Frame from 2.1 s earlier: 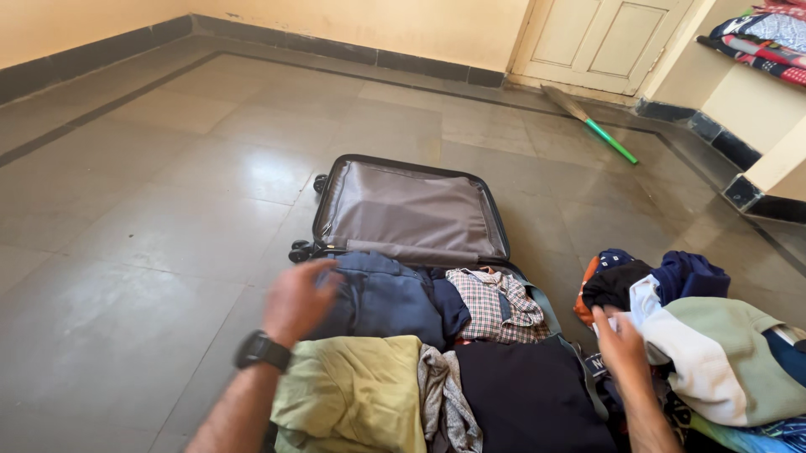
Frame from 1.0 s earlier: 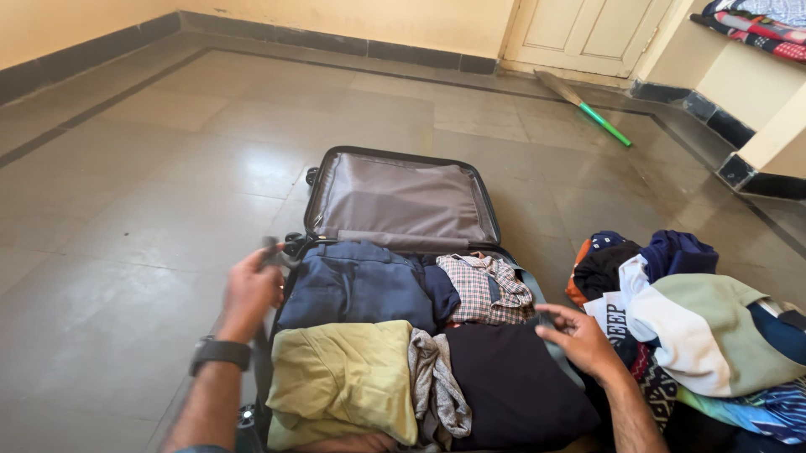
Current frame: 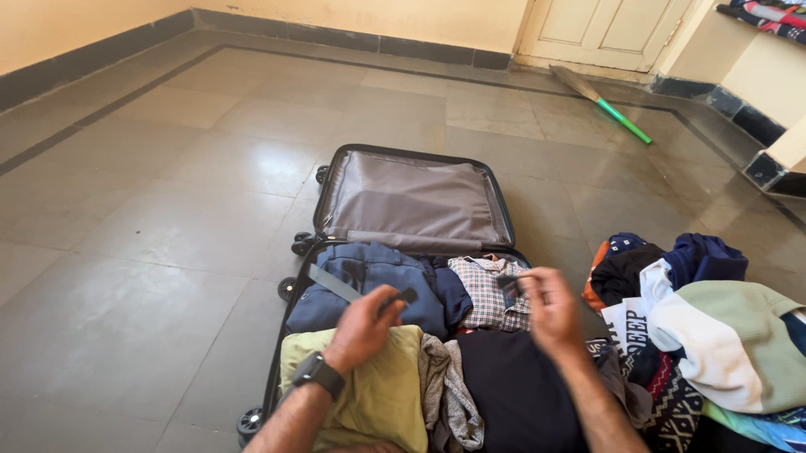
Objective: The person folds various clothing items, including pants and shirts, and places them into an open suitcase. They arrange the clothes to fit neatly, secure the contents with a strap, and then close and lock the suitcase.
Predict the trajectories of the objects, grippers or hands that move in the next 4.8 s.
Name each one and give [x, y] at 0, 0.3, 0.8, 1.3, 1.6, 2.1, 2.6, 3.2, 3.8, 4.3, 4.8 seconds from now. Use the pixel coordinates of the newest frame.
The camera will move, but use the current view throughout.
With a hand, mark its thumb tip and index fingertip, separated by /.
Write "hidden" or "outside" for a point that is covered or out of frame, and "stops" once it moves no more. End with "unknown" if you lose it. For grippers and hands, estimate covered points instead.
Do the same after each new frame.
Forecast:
grey buckled luggage strap: [456, 292] [436, 301] [442, 305] [437, 307] [433, 311] [434, 314] [427, 306] [438, 318] [427, 308] [426, 310] [424, 317]
left hand: [400, 304]/[399, 302] [419, 301]/[417, 306] [435, 314]/[429, 317] [430, 313]/[424, 320] [424, 314]/[422, 321] [423, 318]/[421, 314] [404, 310]/[401, 307] [385, 326]/[392, 296] [375, 338]/[375, 316] [337, 306]/[333, 281] [317, 283]/[289, 265]
right hand: [525, 277]/[524, 273] [457, 294]/[455, 296] [458, 297]/[455, 304] [454, 302]/[451, 309] [450, 306]/[443, 313] [448, 312]/[445, 307] [514, 341]/[502, 329] [608, 415]/[604, 394] [565, 429]/[555, 406] [577, 421]/[569, 414] [526, 301]/[525, 309]

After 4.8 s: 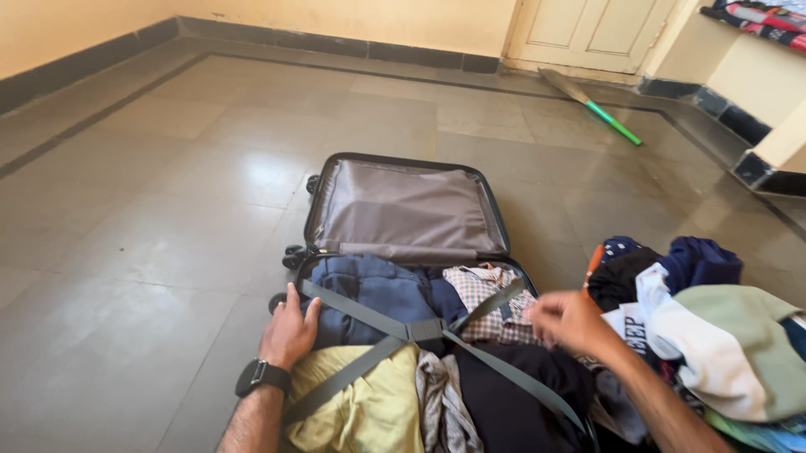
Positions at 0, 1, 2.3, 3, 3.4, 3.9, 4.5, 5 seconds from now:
white hard-shell suitcase: [413, 299] [415, 279] [423, 243] [435, 301] [429, 324] [432, 333] [424, 338] [418, 335]
left hand: [317, 302]/[288, 284] [301, 302]/[295, 296] [305, 286]/[294, 291] [173, 259]/[265, 228] [233, 301]/[256, 292] [250, 353]/[261, 355] [197, 326]/[207, 333] [302, 343]/[293, 359]
right hand: [531, 315]/[530, 322] [500, 231]/[515, 225] [528, 197]/[534, 213] [552, 272]/[554, 271] [570, 302]/[560, 310] [589, 328]/[572, 341] [582, 343]/[568, 355] [556, 352]/[557, 368]

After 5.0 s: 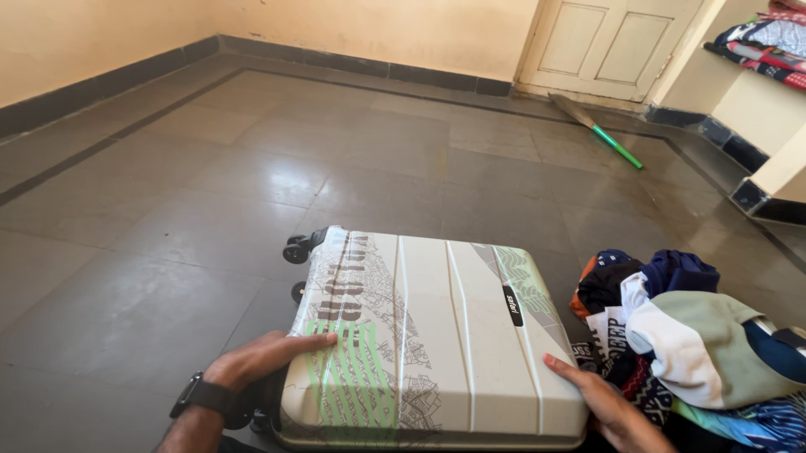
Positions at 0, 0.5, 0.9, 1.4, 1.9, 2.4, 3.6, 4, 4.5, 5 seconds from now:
left hand: [327, 338]/[316, 354] [328, 353]/[326, 360] [333, 344]/[329, 353] [325, 334]/[317, 354] [323, 331]/[318, 358] [321, 330]/[322, 355] [316, 332]/[293, 354] [312, 330]/[289, 353] [318, 339]/[296, 363] [315, 331]/[292, 354]
right hand: [555, 361]/[556, 377] [557, 368]/[564, 381] [553, 360]/[559, 373] [579, 343]/[567, 341] [576, 358]/[576, 348] [569, 323]/[568, 312] [513, 245]/[502, 257] [496, 242]/[494, 260] [485, 254]/[483, 263] [488, 257]/[484, 256]

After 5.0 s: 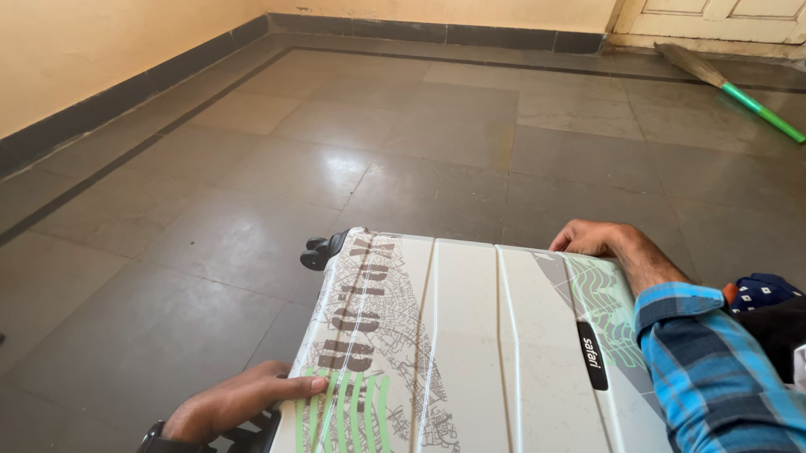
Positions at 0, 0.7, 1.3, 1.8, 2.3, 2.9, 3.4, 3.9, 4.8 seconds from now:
left hand: [317, 378]/[300, 391] [314, 386]/[302, 406] [316, 379]/[294, 397] [316, 381]/[304, 398] [314, 376]/[315, 395] [309, 374]/[310, 391] [311, 375]/[305, 391] [310, 376]/[309, 390] [308, 395]/[315, 362]
right hand: [558, 266]/[551, 263] [567, 268]/[560, 263] [566, 256]/[554, 264] [621, 282]/[609, 280] [637, 301]/[617, 297] [622, 312]/[615, 297] [635, 300]/[627, 286] [652, 339]/[649, 332] outside

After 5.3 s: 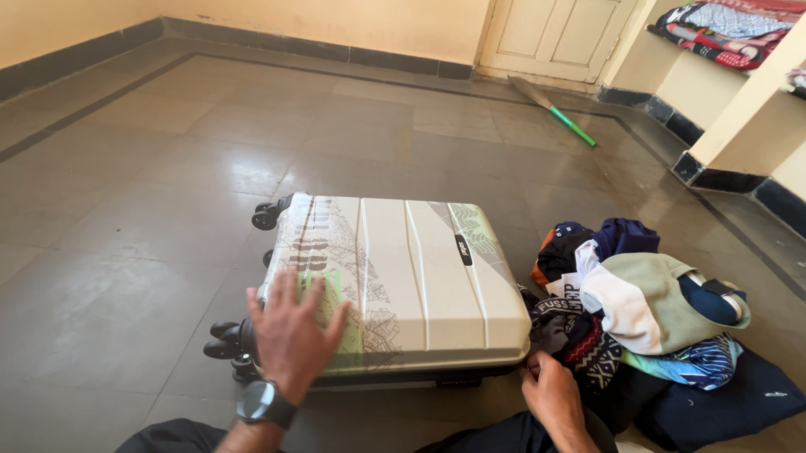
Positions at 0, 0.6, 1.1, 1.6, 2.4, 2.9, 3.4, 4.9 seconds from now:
left hand: [345, 305]/[316, 273] [442, 392]/[427, 405] [445, 393]/[450, 394] [412, 394]/[415, 394] [360, 391]/[362, 391] [260, 392]/[270, 392] [284, 409]/[290, 401] [219, 362]/[207, 369]
right hand: [523, 369]/[528, 369] [459, 397]/[468, 396] [442, 412]/[442, 400] [452, 382]/[459, 378] [394, 388]/[389, 378] [381, 384]/[389, 376] [310, 395]/[299, 376] [320, 388]/[319, 380]

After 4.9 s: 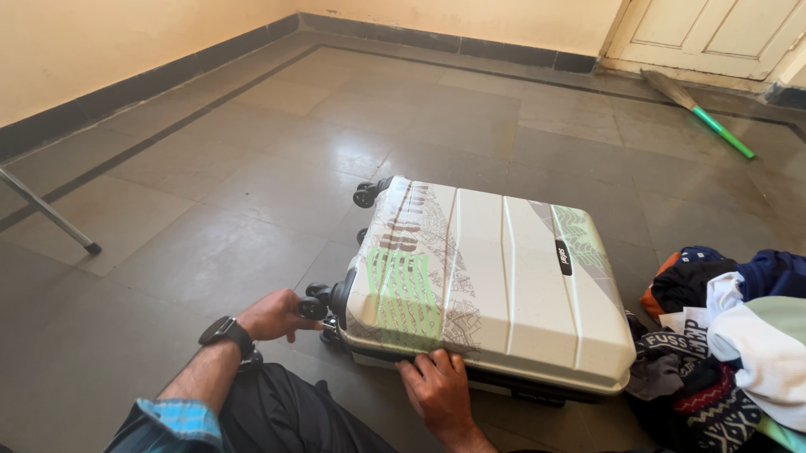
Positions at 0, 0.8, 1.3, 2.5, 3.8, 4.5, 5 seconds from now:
left hand: [318, 326]/[308, 329] [330, 344]/[329, 341] [328, 347]/[330, 348] [329, 304]/[326, 292] [345, 276]/[335, 288] [352, 269]/[341, 276] [357, 252]/[352, 253]
right hand: [403, 372]/[402, 364] [395, 369]/[392, 349] [398, 369]/[383, 344] [392, 362]/[397, 349] [383, 358]/[411, 294] [385, 354]/[416, 297] [387, 350]/[416, 293]

